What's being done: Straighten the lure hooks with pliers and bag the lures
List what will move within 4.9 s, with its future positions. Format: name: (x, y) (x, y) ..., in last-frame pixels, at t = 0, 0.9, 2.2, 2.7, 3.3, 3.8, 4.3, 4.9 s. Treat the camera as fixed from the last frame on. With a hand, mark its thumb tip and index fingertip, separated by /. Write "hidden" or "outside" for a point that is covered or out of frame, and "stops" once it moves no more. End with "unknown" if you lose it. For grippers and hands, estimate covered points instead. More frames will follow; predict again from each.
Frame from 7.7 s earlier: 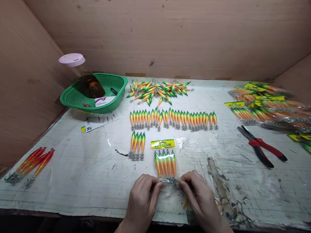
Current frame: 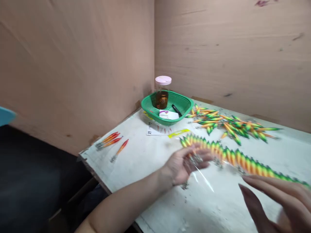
clear lure bag with yellow header: (190, 155) (186, 152) (194, 159) (196, 160) (194, 161) (194, 160) (196, 160) (199, 162)
green and orange squid lure: (188, 148) (183, 145) (190, 153) (192, 157) (187, 150) (190, 157) (191, 158) (193, 161)
green and orange squid lure: hidden (204, 177) (195, 153) (197, 157) (191, 150) (195, 157) (195, 158) (198, 160)
green and orange squid lure: hidden (208, 178) (235, 205) (217, 165) (194, 150) (197, 156) (198, 157) (201, 159)
green and orange squid lure: hidden (216, 184) (216, 184) (216, 184) (216, 184) (227, 193) (246, 206) (220, 171)
left hand: (196, 148)/(203, 146) (190, 143)/(195, 142) (202, 154)/(210, 155) (204, 158)/(213, 161) (197, 149)/(206, 150) (201, 155)/(207, 153) (203, 156)/(208, 153) (206, 160)/(214, 160)
right hand: (240, 189)/(239, 180) (223, 202)/(223, 199) outside (242, 197)/(224, 183) (238, 201)/(235, 202) unknown

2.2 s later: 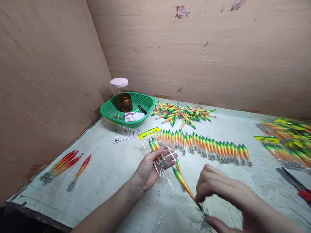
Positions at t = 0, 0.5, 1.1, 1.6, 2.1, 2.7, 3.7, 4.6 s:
clear lure bag with yellow header: (158, 154) (159, 154) (158, 155) (158, 155) (160, 154) (162, 156) (160, 160) (166, 161)
green and orange squid lure: (154, 150) (156, 153) (150, 148) (154, 154) (155, 154) (157, 156) (155, 160) (160, 161)
green and orange squid lure: (158, 148) (160, 151) (154, 146) (158, 152) (159, 152) (161, 154) (159, 157) (164, 159)
green and orange squid lure: (184, 184) (172, 154) (158, 145) (162, 150) (162, 151) (164, 152) (161, 156) (167, 157)
green and orange squid lure: (176, 170) (176, 170) (176, 170) (180, 175) (187, 183) (174, 159) (166, 154) (171, 155)
green and orange squid lure: (246, 155) (246, 155) (246, 155) (246, 155) (246, 155) (246, 155) (247, 153) (201, 186)
left hand: (163, 147)/(169, 146) (165, 150)/(173, 150) (159, 144)/(166, 142) (163, 149)/(168, 145) (165, 149)/(169, 144) (167, 151)/(173, 149) (166, 154)/(168, 146) (170, 156)/(173, 150)
right hand: (204, 204)/(200, 204) (189, 174)/(177, 168) (191, 178)/(189, 179) unknown

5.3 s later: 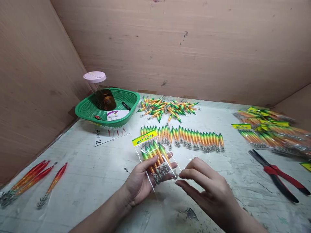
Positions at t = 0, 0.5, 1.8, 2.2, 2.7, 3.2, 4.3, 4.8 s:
clear lure bag with yellow header: (155, 159) (156, 160) (160, 163) (158, 161) (157, 163) stops
green and orange squid lure: (149, 162) (149, 163) (155, 168) stops
green and orange squid lure: (153, 160) (153, 161) (159, 165) stops
green and orange squid lure: (156, 158) (157, 159) (163, 163) (160, 160) (159, 161) (162, 162) stops
green and orange squid lure: (160, 156) (161, 157) (167, 161) (164, 158) (163, 158) (166, 160) stops
left hand: (158, 155)/(168, 155) (160, 157)/(171, 156) (165, 162)/(175, 162) (162, 159)/(173, 158) (161, 158)/(173, 156) (166, 163)/(177, 162) (165, 163)/(173, 158) (161, 159)/(172, 157)
right hand: (180, 177)/(180, 181) (182, 176)/(180, 178) (183, 182)/(181, 182) (182, 180)/(177, 176) (181, 175)/(180, 169) (186, 175)/(189, 178) (185, 178)/(187, 179) (185, 174)/(184, 171)

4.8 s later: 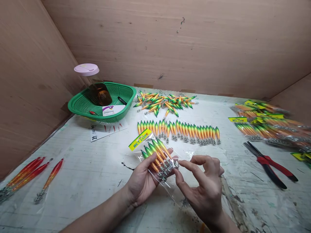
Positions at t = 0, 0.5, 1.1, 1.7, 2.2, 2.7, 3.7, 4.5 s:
clear lure bag with yellow header: (155, 157) (153, 157) (182, 181) (182, 176) (181, 173) (181, 175) (181, 176) (185, 174)
left hand: (157, 152)/(168, 150) (160, 154)/(169, 152) (185, 208)/(162, 161) (185, 196)/(192, 178) (179, 202)/(166, 179) (173, 201)/(164, 179) (170, 197)/(180, 170) (170, 189)/(170, 198)
right hand: (180, 166)/(179, 163) (186, 164)/(181, 163) (200, 200)/(198, 209) (193, 189)/(192, 198) (180, 213)/(177, 217) (241, 195)/(234, 200) (197, 198)/(189, 184) (201, 191)/(200, 200)

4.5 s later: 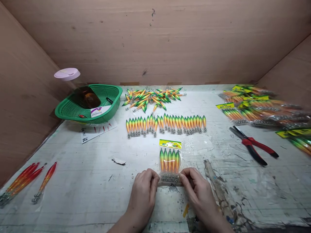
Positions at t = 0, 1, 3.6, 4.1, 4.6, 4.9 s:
clear lure bag with yellow header: hidden hidden hidden hidden (11, 144) outside
left hand: (155, 177)/(157, 185) (158, 176)/(157, 186) (27, 183)/(14, 185) (56, 137)/(51, 135) (24, 145)/(35, 147) outside/(20, 223)

